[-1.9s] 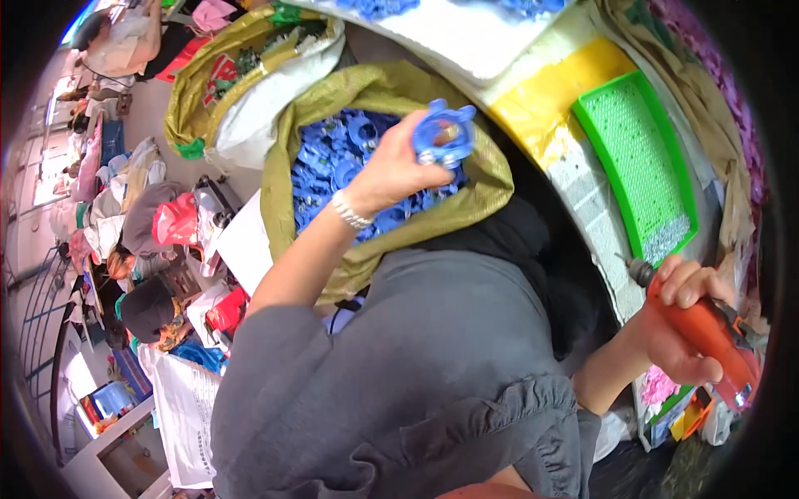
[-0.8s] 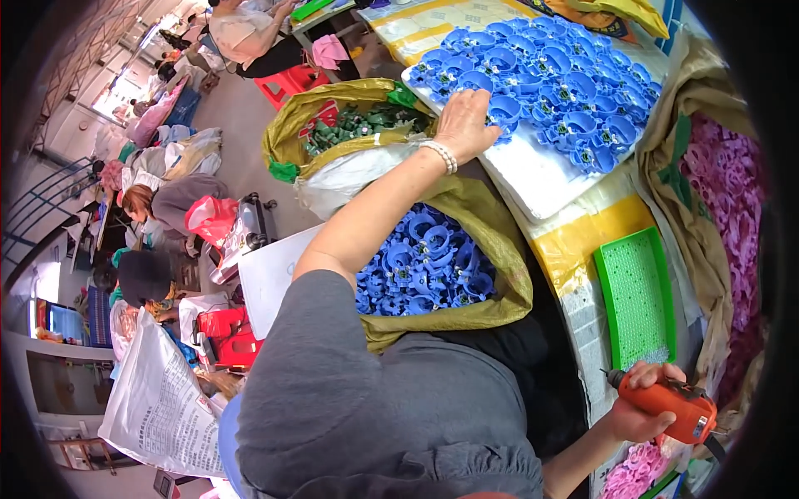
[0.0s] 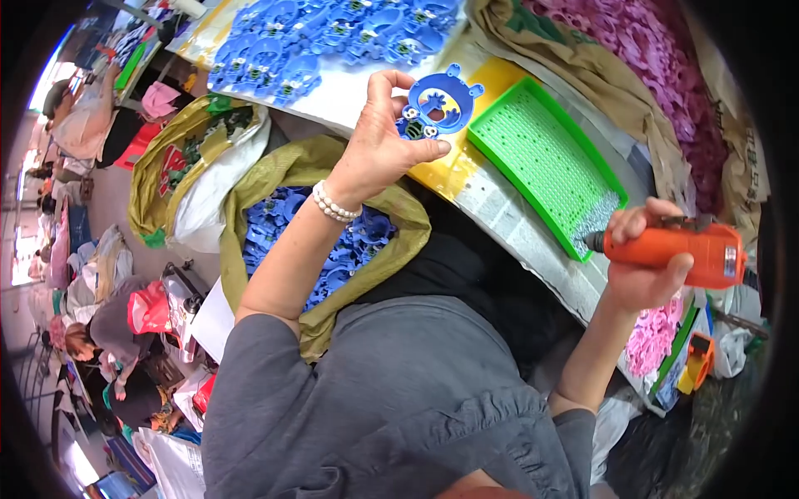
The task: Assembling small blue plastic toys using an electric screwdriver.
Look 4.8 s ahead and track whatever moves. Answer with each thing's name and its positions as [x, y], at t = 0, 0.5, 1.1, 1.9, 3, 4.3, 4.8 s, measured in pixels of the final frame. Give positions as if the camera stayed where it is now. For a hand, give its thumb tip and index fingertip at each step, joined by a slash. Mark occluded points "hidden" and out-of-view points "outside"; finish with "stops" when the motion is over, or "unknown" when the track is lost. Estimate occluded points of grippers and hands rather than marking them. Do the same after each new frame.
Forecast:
orange electric screwdriver: [672, 248] [677, 211] [658, 209] [678, 232] [653, 287] [661, 209] [659, 207]
blue plastic toy shell: [438, 105] [495, 175] [529, 214] [530, 213] [542, 221] [532, 210] [534, 213]
left hand: [446, 144]/[415, 85] [504, 206]/[511, 175] [535, 248]/[539, 217] [534, 248]/[533, 218] [551, 258]/[548, 234] [542, 243]/[542, 207] [545, 248]/[544, 214]
right hand: [691, 273]/[654, 197] [686, 215]/[647, 171] [660, 202]/[629, 172] [696, 248]/[656, 181] [670, 360]/[634, 233] [666, 199]/[646, 175] [664, 196]/[643, 174]

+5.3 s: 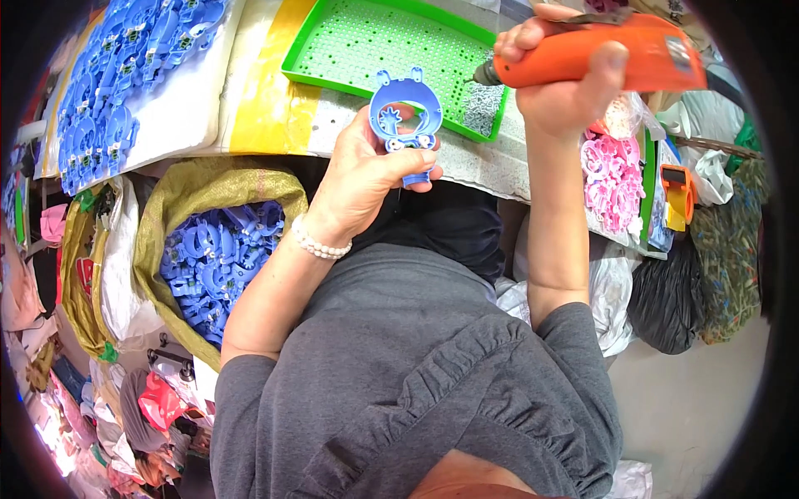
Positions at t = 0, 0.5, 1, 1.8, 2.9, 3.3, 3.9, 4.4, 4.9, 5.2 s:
orange electric screwdriver: [593, 57] [600, 124] [583, 129] [571, 161] [612, 112] [595, 55] [572, 28] [575, 23] [577, 39] [583, 35]
blue plastic toy shell: [406, 119] [417, 115] [424, 115] [431, 101] hidden hidden hidden hidden hidden hidden
blue plastic toy shell: [120, 132] [120, 132] [120, 132] [120, 132] [120, 132] [120, 132] [132, 135] [137, 138] [157, 140] [153, 135]
left hand: [430, 150]/[415, 117] [445, 153]/[427, 123] [447, 155]/[430, 124] [443, 152]/[423, 111] [160, 174]/[155, 169] [99, 159]/[94, 157] [142, 150]/[121, 151] [140, 149]/[127, 150] [157, 158]/[141, 142] [154, 156]/[143, 139]
right hand: [621, 64]/[571, 21] [717, 233]/[581, 21] [690, 227]/[515, 32] [702, 270]/[598, 81] [675, 153]/[565, 44] [642, 79]/[540, 9] [617, 44]/outside [618, 38]/outside [619, 54]/[527, 3] [616, 44]/[521, 3]

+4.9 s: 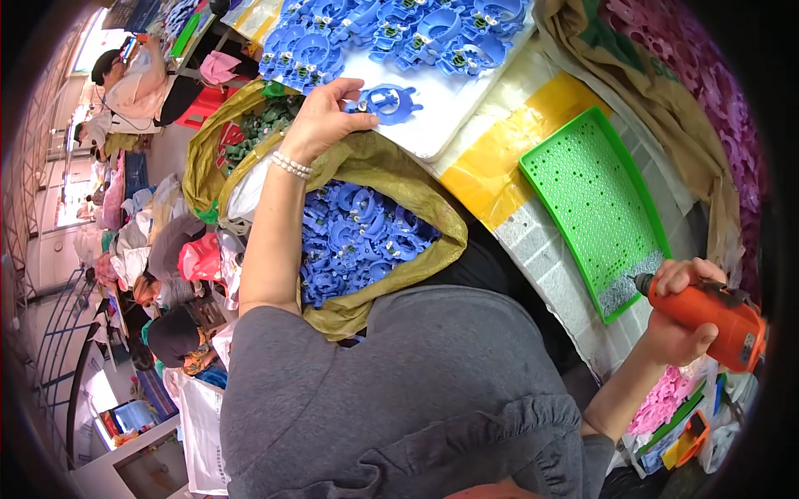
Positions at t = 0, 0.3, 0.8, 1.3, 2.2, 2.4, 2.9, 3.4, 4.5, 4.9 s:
orange electric screwdriver: [703, 316] [707, 317] [711, 300] [699, 294] [700, 345] [690, 346] [687, 339] [679, 359] [686, 302] [688, 303]
blue plastic toy shell: [386, 104] [387, 103] [542, 184] [600, 226] [610, 237] [610, 240] [615, 245] [614, 245] [601, 223] [603, 225]
left hand: [376, 118]/[368, 89] [378, 120]/[376, 95] [537, 205]/[553, 182] [599, 258]/[609, 225] [607, 272]/[615, 239] [607, 277]/[614, 243] [609, 282]/[618, 247] [610, 281]/[616, 250] [607, 264]/[615, 229] [604, 272]/[612, 227]
right hand: [712, 349]/[702, 258] [714, 344]/[699, 254] [717, 327]/[695, 240] [704, 311]/[683, 239] [691, 464]/[726, 299] [681, 470]/[718, 296] [686, 449]/[706, 280] [659, 458]/[685, 305] [692, 322]/[674, 245] [694, 326]/[676, 247]

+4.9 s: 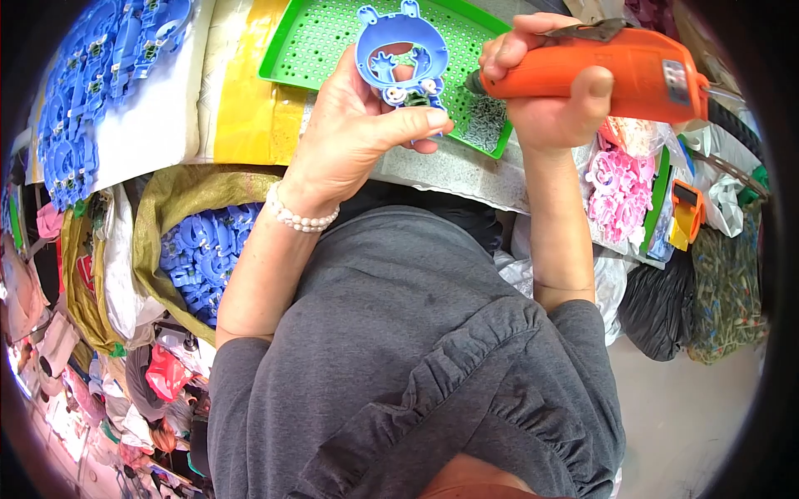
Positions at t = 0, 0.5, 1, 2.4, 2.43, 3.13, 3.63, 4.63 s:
orange electric screwdriver: [589, 72] [638, 171] [628, 168] [621, 167] [623, 166] [627, 159] [615, 150] [621, 143]
blue plastic toy shell: [402, 60] [430, 81] [446, 84] hidden hidden hidden hidden hidden
left hand: [443, 108]/[417, 55] [461, 129]/[439, 73] [473, 136]/[449, 81] [143, 178]/[136, 168] [126, 161]/[122, 156] [109, 78]/[89, 85] [101, 83]/[84, 84] [121, 30]/[92, 32]
right hand: [621, 95]/[522, 20] [703, 346]/[689, 88] [705, 334]/[622, 64] [674, 262]/[571, 75] [673, 261]/[571, 77] [656, 218]/[571, 85] [646, 195]/[554, 80] [647, 191]/[564, 77]

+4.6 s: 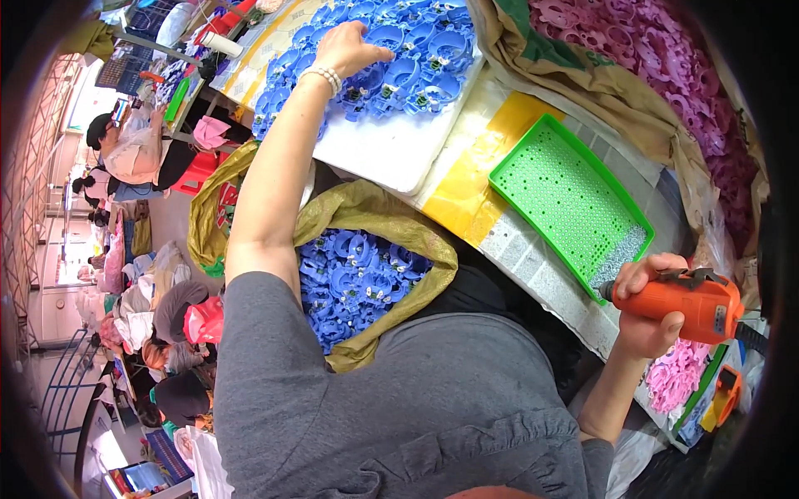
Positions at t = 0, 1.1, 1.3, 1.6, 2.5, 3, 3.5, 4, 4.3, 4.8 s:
orange electric screwdriver: [674, 301] [690, 253] [686, 254] [678, 246] [676, 244] [690, 259] [662, 309] [664, 313] [655, 311] [651, 312]
blue plastic toy shell: hidden [486, 195] [515, 219] [532, 227] [539, 230] [551, 236] [570, 245] [569, 250] stops
left hand: [391, 57]/[362, 34] [493, 213]/[503, 195] [519, 235]/[528, 226] [535, 260]/[544, 230] [543, 261]/[550, 233] [554, 270]/[558, 232] [572, 282]/[578, 247] [576, 281]/[579, 248] stops
right hand: [680, 329]/[656, 255] [694, 261]/[661, 208] [695, 279]/[668, 215] [685, 248]/[658, 203] [685, 243]/[657, 202] [721, 285]/[691, 220] [697, 432]/[677, 261] [687, 441]/[671, 262] [691, 436]/[668, 249] [684, 424]/[653, 259]

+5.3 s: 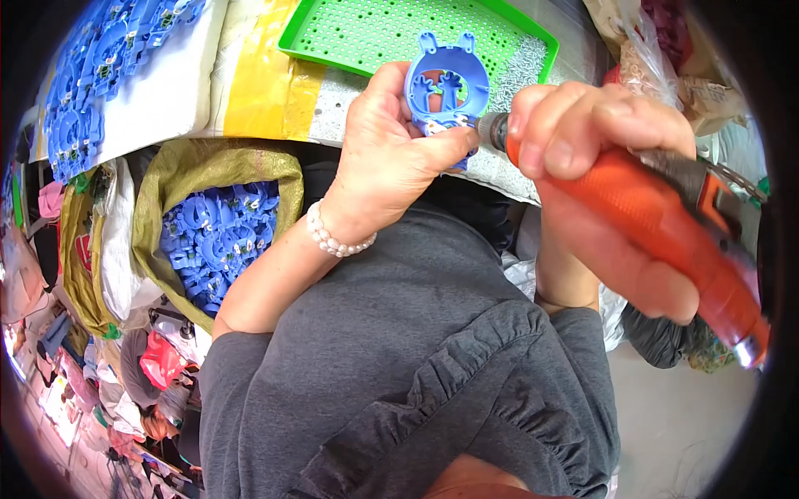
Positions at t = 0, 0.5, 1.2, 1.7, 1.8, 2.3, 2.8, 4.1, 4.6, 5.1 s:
orange electric screwdriver: [637, 206] [663, 228] [612, 60] [631, 67] [674, 106] [670, 219] [656, 232] [652, 222] [644, 190] [651, 164]
blue plastic toy shell: [447, 92] [446, 88] [400, 65] [417, 73] [437, 72] [468, 81] [468, 89] [218, 163] hidden hidden
left hand: [478, 128]/[450, 80] [473, 124]/[451, 81] [436, 108]/[423, 61] [458, 125]/[439, 71] [468, 127]/[450, 74] [492, 132]/[474, 87] [491, 139]/[480, 93] [249, 194]/[210, 146] [150, 170]/[131, 160] [132, 47]/[107, 59]
right hand: [665, 378]/[630, 113] [685, 376]/[670, 137] [633, 65]/[545, 4] [684, 116]/[585, 7] [729, 197]/[646, 23] [689, 426]/[704, 108] [702, 406]/[701, 123] [706, 339]/[683, 143] [686, 271]/[597, 89] [688, 221]/[610, 82]

